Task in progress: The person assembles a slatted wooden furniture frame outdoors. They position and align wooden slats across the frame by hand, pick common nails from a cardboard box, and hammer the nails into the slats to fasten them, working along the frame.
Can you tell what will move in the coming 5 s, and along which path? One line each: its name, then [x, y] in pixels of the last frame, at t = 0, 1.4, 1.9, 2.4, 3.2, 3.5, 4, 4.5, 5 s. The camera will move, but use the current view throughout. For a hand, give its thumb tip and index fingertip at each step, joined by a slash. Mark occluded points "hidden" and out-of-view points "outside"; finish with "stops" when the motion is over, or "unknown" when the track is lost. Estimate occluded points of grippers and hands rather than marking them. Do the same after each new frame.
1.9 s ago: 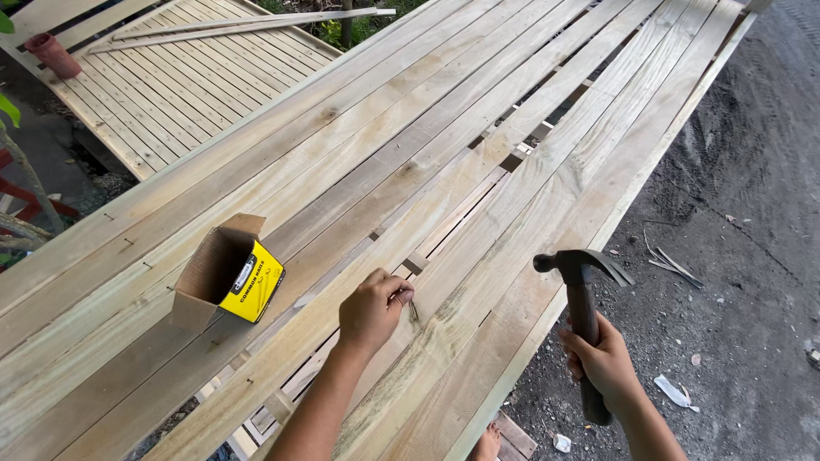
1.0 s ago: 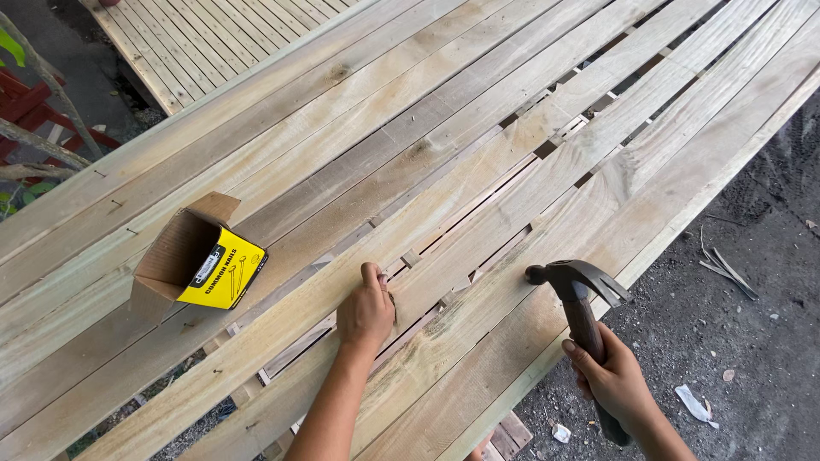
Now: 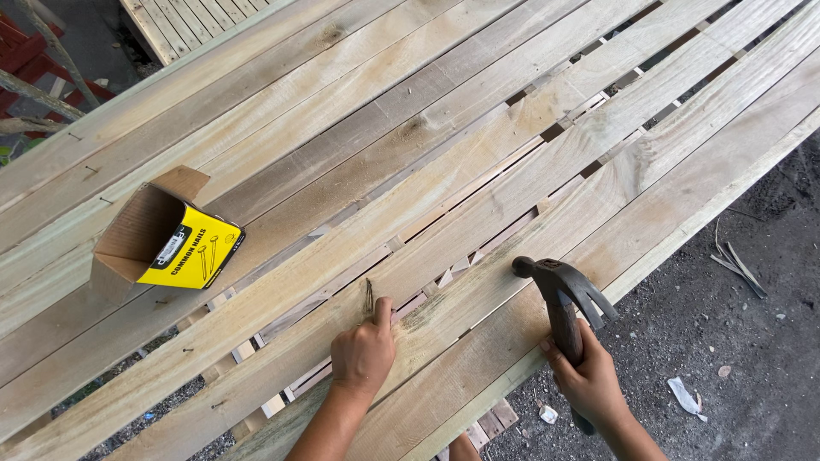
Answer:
claw hammer: [565, 327] [560, 322] [558, 323] [561, 325] [560, 401] [593, 410] [624, 423] [569, 386] [565, 390]
left hand: [389, 314]/[385, 306] [461, 346]/[477, 347] [477, 355]/[475, 350] [474, 352]/[474, 351] [474, 352]/[475, 348] [443, 339]/[426, 293] [446, 340]/[430, 294] [490, 368]/[488, 351] [464, 358]/[474, 359]
right hand: [541, 344]/[551, 345] [537, 342]/[546, 339] [537, 342]/[547, 338] [538, 342]/[544, 343] [554, 431]/[562, 408] [582, 433]/[593, 400] [588, 438]/[602, 397] [561, 411]/[573, 392] [554, 408]/[561, 394]

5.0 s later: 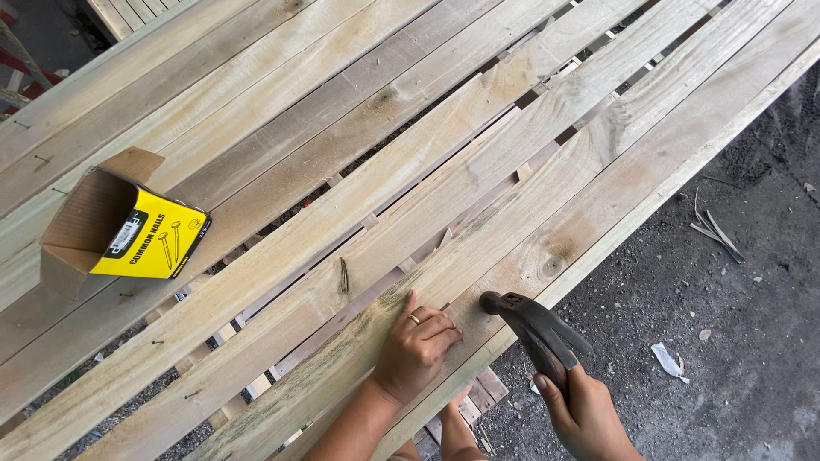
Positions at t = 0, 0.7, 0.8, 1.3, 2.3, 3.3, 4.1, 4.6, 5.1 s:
claw hammer: [548, 359] [545, 349] [543, 350] [541, 352] [540, 373] [485, 311] [482, 316] [498, 312] [511, 296]
yellow cardboard nail box: [126, 224] [126, 224] [126, 224] [126, 224] [126, 224] [142, 217] [250, 264] [220, 278] [186, 291]
left hand: [447, 334]/[457, 333] [460, 330]/[453, 326] [469, 322]/[462, 320] [463, 328]/[461, 323] [430, 319]/[413, 274] [190, 229]/[167, 199] [274, 233]/[279, 231] [214, 265]/[216, 266] [400, 281]/[400, 275]
right hand: [538, 377]/[545, 363] [534, 370]/[544, 370] [533, 371]/[544, 373] [535, 375]/[543, 366] [544, 408]/[553, 384] [475, 325]/[484, 340] [472, 331]/[476, 343] [486, 322]/[487, 335] [499, 299]/[499, 305]

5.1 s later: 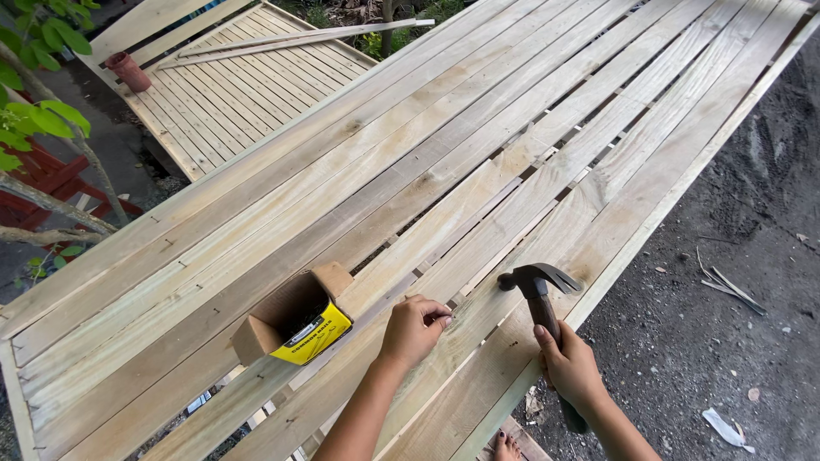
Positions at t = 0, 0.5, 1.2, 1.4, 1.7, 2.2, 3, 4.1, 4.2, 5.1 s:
claw hammer: [546, 327] [548, 329] [547, 330] [547, 330] [543, 333] [526, 354] [527, 341] [664, 334] [673, 341] [627, 337]
yellow cardboard nail box: [297, 320] [297, 320] [297, 320] [297, 320] [297, 320] [297, 320] [297, 320] [559, 264] stops
steel nail: [443, 316] [451, 302] [471, 316] [471, 316] [470, 318] [472, 320] hidden hidden hidden hidden
left hand: [451, 318]/[449, 314] [448, 307]/[453, 300] [479, 318]/[473, 314] [478, 318]/[472, 314] [476, 319]/[473, 317] [475, 320]/[473, 320] [436, 306]/[445, 290] [564, 264]/[570, 262] [557, 268]/[557, 263] [561, 252]/[565, 252]
right hand: [536, 328]/[537, 338] [535, 334]/[537, 348] [538, 339]/[537, 351] [536, 338]/[536, 352] [532, 345]/[536, 358] [526, 376]/[535, 371] [522, 360]/[533, 363] [652, 335]/[639, 352] [659, 340]/[645, 355] [614, 343]/[602, 353]

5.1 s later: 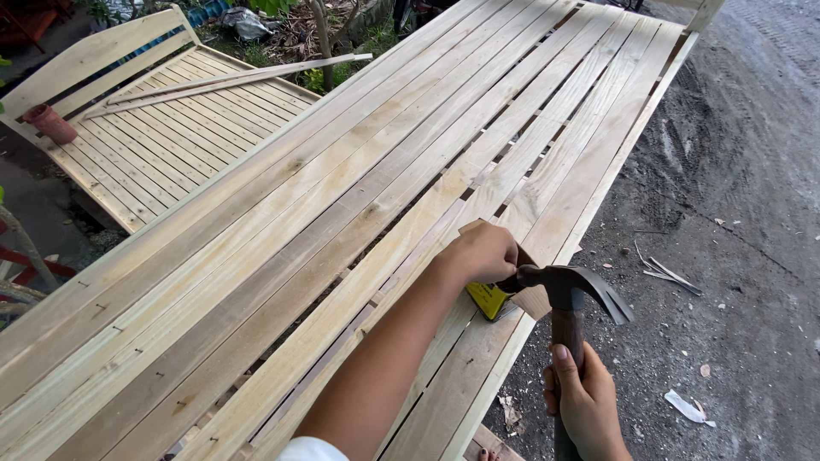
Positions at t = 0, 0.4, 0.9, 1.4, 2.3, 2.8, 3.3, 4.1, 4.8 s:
claw hammer: [568, 339] [499, 349] [478, 320] [480, 320] [469, 312] [477, 321] [475, 337] [468, 334] [583, 281]
yellow cardboard nail box: [502, 275] [515, 261] stops
steel nail: hidden [410, 306] [377, 335] [395, 341] [398, 317] [399, 319] [404, 323] [405, 323] hidden
left hand: [502, 267]/[506, 266] [408, 312]/[409, 305] [373, 342]/[371, 334] [394, 346]/[392, 348] [405, 319]/[401, 319] [405, 318]/[401, 317] [408, 324]/[404, 323] [366, 323]/[370, 299] [508, 262]/[519, 260]
right hand: [558, 346]/[551, 357] [493, 355]/[502, 371] [476, 328]/[492, 304] [421, 341]/[418, 323] [473, 331]/[475, 313] [482, 348]/[497, 318] [478, 360]/[491, 367] [467, 362]/[479, 353] [568, 301]/[569, 315]

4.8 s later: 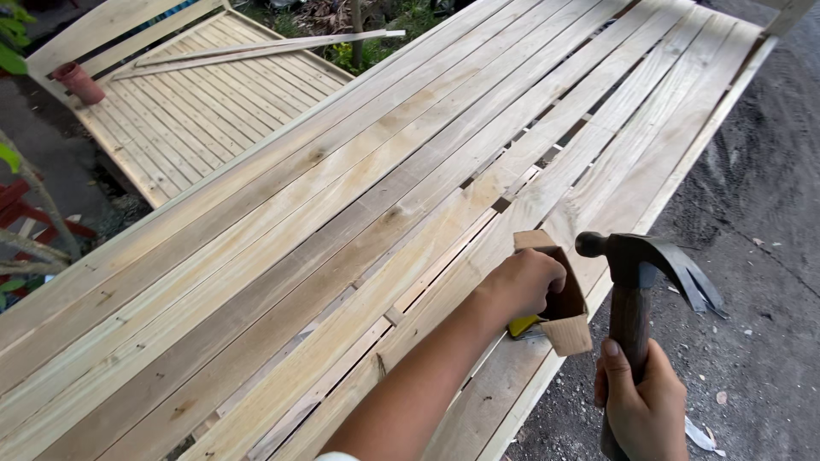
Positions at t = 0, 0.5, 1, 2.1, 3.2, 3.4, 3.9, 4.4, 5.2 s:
claw hammer: [629, 327] [629, 364] [627, 347] [455, 301] [458, 304] [457, 303] [427, 314] [431, 303] [603, 288]
left hand: [540, 288]/[553, 286] [544, 295]/[546, 291] [550, 287]/[547, 284] [382, 292]/[377, 291] [388, 299]/[381, 298] [389, 301]/[383, 299] [390, 301]/[383, 298] [336, 294]/[337, 277] [546, 272]/[559, 271]
right hand: [608, 344]/[606, 359] [614, 383]/[604, 391] [609, 365]/[601, 369] [452, 318]/[463, 329] [450, 318]/[463, 333] [450, 320]/[462, 332] [429, 335]/[441, 328] [430, 326]/[444, 322] [585, 304]/[586, 319]

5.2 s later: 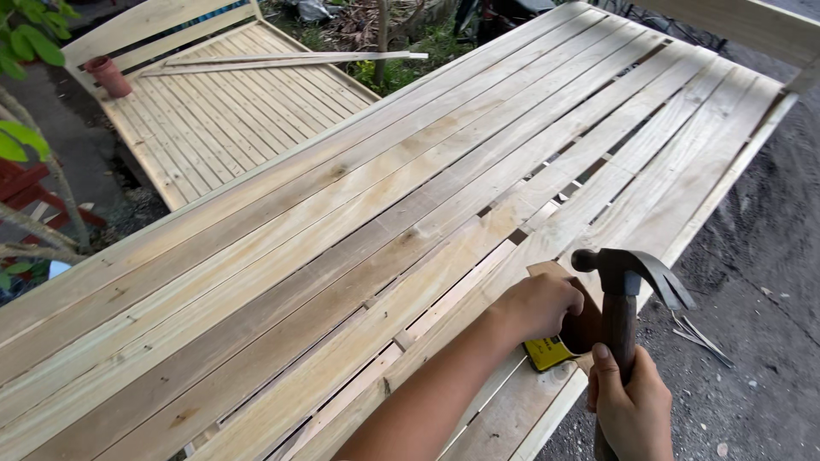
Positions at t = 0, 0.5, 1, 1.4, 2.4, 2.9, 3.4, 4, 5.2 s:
claw hammer: [619, 333] [643, 387] [640, 381] [584, 339] [442, 279] stops
brownish knotted wooden slat: [382, 262] [382, 262] [382, 262] [382, 262] [382, 262] [382, 262] [382, 262] [382, 262] [369, 286]
steel nail: hidden hidden hidden hidden [355, 309] [377, 290] [386, 284] [383, 286] hidden
left hand: [560, 310]/[573, 309] [554, 340]/[554, 334] [583, 314]/[573, 309] [501, 288]/[498, 293] [353, 309]/[354, 309] [363, 324]/[352, 303] [348, 322]/[348, 326] [345, 315]/[344, 327] [340, 298]/[335, 288]
right hand: [599, 347]/[599, 362] [619, 402]/[616, 422] [620, 394]/[615, 405] [565, 356]/[562, 360] [358, 308]/[356, 299] [381, 293]/[383, 291] [389, 287]/[390, 288] [384, 290]/[387, 290] [384, 284]/[384, 281]

